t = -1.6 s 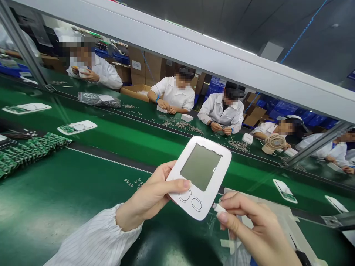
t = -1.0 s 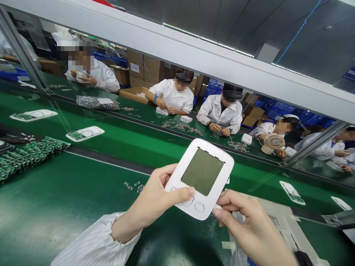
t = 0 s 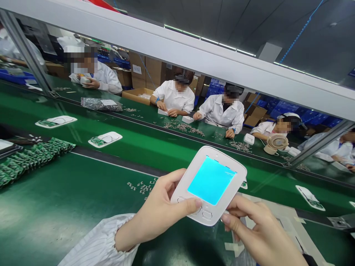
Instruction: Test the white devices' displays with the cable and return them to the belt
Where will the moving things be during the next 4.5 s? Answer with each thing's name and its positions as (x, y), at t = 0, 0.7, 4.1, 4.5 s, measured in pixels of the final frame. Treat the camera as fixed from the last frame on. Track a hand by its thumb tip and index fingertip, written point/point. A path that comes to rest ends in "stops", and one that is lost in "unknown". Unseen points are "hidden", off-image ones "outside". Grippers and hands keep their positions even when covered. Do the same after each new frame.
white cable with plug: (225, 215) (225, 214) (235, 256) (226, 257)
white display device: (209, 185) (209, 186) (231, 177) (231, 177)
white display device: (105, 139) (105, 139) (165, 154) (171, 156)
left hand: (205, 204)/(205, 180) (207, 204)/(208, 179) (166, 159)/(161, 157) (174, 162)/(171, 159)
right hand: (223, 214)/(211, 210) (223, 213)/(211, 208) (242, 263)/(228, 254) (231, 262)/(220, 255)

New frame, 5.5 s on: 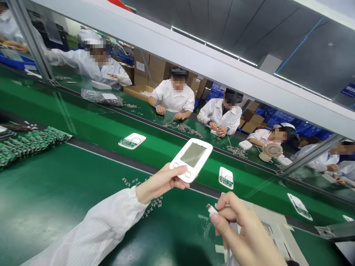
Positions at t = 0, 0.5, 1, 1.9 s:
white cable with plug: (212, 211) (208, 203) (216, 212) hidden
white display device: (191, 160) (199, 174) (205, 180) (205, 184)
left hand: (189, 167)/(192, 169) (195, 185)/(202, 186) (204, 202)/(207, 205) (206, 205)/(206, 209)
right hand: (213, 210)/(217, 219) (208, 203)/(215, 216) (219, 213)/(224, 224) (221, 209)/(223, 224)

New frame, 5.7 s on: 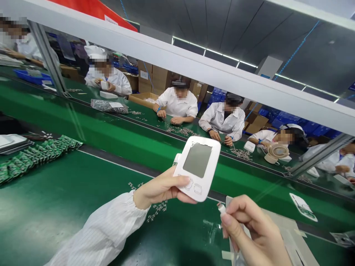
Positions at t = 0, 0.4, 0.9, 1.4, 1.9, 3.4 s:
white cable with plug: (222, 209) (210, 208) (211, 209) (210, 211) (217, 216) hidden
white display device: (197, 168) (196, 171) (197, 173) (197, 174) (200, 179) (198, 175)
left hand: (193, 181)/(200, 172) (188, 186)/(200, 179) (189, 188)/(200, 179) (190, 190)/(201, 181) (196, 200)/(208, 184) (197, 196)/(200, 173)
right hand: (219, 208)/(222, 222) (210, 207)/(212, 221) (211, 209)/(214, 222) (210, 211)/(214, 224) (213, 213)/(220, 226) (218, 202)/(218, 212)

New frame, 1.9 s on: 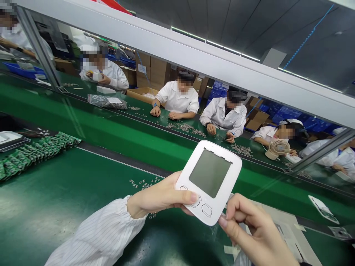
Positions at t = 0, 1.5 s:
left hand: (202, 200)/(213, 183) (204, 197)/(206, 172)
right hand: (220, 214)/(226, 227) (225, 202)/(224, 212)

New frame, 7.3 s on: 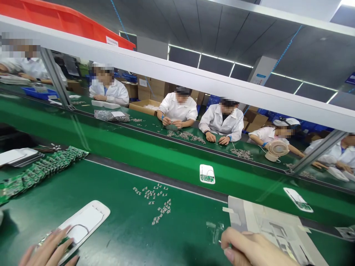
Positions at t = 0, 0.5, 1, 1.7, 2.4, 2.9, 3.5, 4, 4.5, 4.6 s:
white cable with plug: hidden hidden (211, 235) (202, 190) (201, 190) (202, 190) (212, 195) (213, 203) hidden hidden
white display device: hidden hidden (136, 214) (192, 164) (193, 166) (192, 165) (191, 180) (193, 183) (195, 187) (195, 186)

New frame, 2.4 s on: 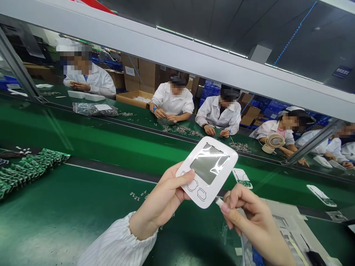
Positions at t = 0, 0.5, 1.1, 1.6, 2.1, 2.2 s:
white cable with plug: (220, 202) (220, 199) (229, 203) (233, 214) hidden hidden
white display device: (207, 171) (206, 171) (204, 187) (209, 193) (214, 198) (214, 198)
left hand: (198, 170)/(203, 165) (201, 171)/(203, 168) (202, 196)/(197, 191) (203, 205)/(201, 200) (207, 210)/(203, 203) (207, 212)/(202, 201)
right hand: (223, 201)/(233, 213) (222, 196)/(228, 210) (232, 200)/(233, 212) (234, 211)/(238, 226) (239, 217)/(243, 235) (238, 216)/(243, 234)

